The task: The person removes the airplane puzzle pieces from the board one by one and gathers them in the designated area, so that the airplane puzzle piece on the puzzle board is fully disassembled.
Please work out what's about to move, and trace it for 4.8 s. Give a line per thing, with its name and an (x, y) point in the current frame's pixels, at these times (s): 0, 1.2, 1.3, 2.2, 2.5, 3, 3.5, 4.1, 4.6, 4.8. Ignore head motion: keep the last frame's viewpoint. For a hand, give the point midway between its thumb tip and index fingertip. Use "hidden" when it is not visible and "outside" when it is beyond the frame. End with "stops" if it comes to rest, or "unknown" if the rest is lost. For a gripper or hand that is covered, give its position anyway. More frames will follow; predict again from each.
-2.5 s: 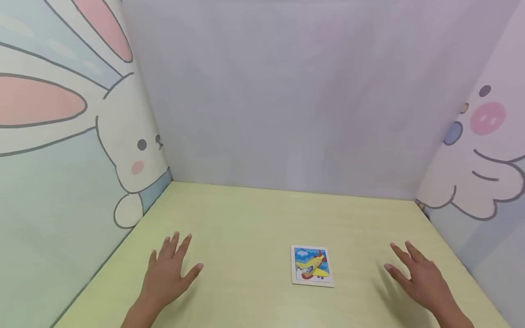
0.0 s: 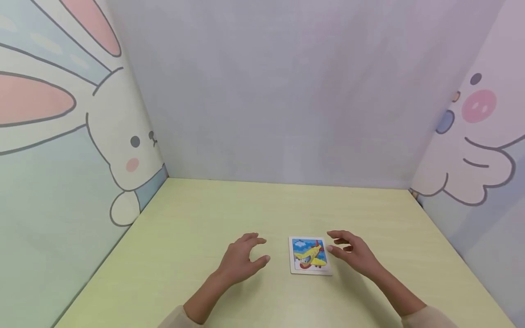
blue puzzle piece with cloud: (298, 244) (298, 244) (298, 244) (298, 244) (298, 244) (298, 243) (298, 242) (299, 239) (305, 237) (311, 236)
left hand: (267, 253) (304, 277) (305, 278) stops
right hand: (331, 244) (310, 240) (309, 239) (300, 244) (299, 245) (299, 244) (299, 243) (300, 240) (306, 238) (315, 238)

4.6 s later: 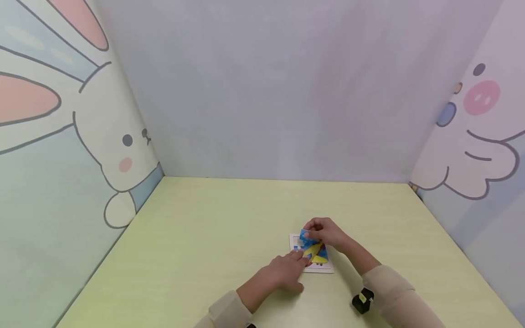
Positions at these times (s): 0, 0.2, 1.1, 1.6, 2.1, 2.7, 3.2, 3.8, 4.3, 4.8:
blue puzzle piece with cloud: (305, 235) (312, 234) (332, 223) (330, 217) stops
right hand: (306, 235) (315, 235) (335, 221) (333, 215) (332, 218) (334, 216) (327, 222) (318, 232) (312, 242) (312, 244)

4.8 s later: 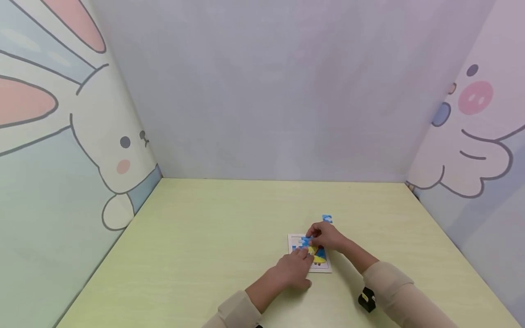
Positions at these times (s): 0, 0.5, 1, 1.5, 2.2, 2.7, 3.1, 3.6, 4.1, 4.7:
blue sky puzzle piece: (307, 241) (307, 240) (307, 240) (308, 239) (310, 238) (309, 239) (313, 235) (326, 232) (339, 229) (347, 222)
right hand: (310, 244) (311, 242) (311, 242) (311, 240) (315, 240) (316, 244) (320, 240) (332, 236) (345, 230) (353, 223)

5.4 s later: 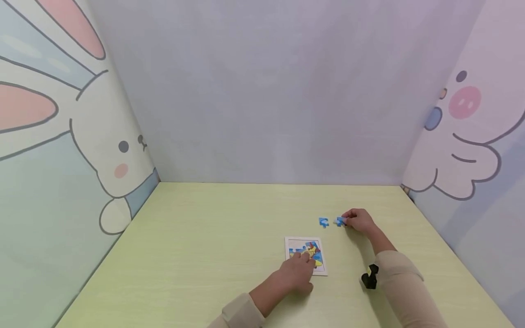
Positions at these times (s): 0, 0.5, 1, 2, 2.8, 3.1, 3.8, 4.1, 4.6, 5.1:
puzzle piece with red airplane tail: (313, 246) (313, 246) (313, 246) (313, 246) (313, 246) (313, 245) (314, 245) (316, 244) (322, 238) (325, 237)
right hand: (347, 222) (347, 221) (346, 221) (328, 231) (314, 247) (313, 248) (316, 247) (317, 246) (324, 239) (326, 238)

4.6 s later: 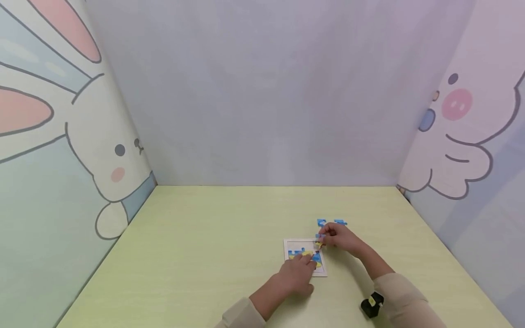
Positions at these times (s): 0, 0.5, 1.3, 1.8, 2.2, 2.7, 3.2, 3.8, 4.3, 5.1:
puzzle piece with red airplane tail: (321, 240) (323, 239) (340, 238) (352, 233) (359, 229) (364, 227) (359, 224) stops
left hand: (316, 281) (316, 281) (315, 280) (315, 280) (316, 280) (316, 281) (316, 280) (316, 280) (316, 282) (307, 290)
right hand: (322, 241) (325, 239) (342, 238) (356, 232) (364, 229) (369, 226) (364, 224) (364, 223) (365, 217) (358, 230)

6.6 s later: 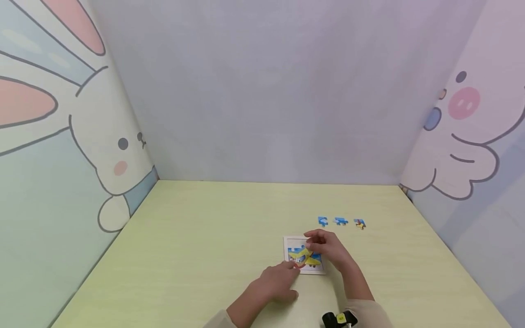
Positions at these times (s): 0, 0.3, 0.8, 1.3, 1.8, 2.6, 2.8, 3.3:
blue and yellow wing puzzle piece: (294, 254) (294, 254) (294, 254) (294, 253) (294, 252) (296, 251) (296, 251) (307, 243)
right hand: (307, 244) (300, 247) (298, 254) (298, 256) (298, 256) (302, 252) (301, 252) (311, 245)

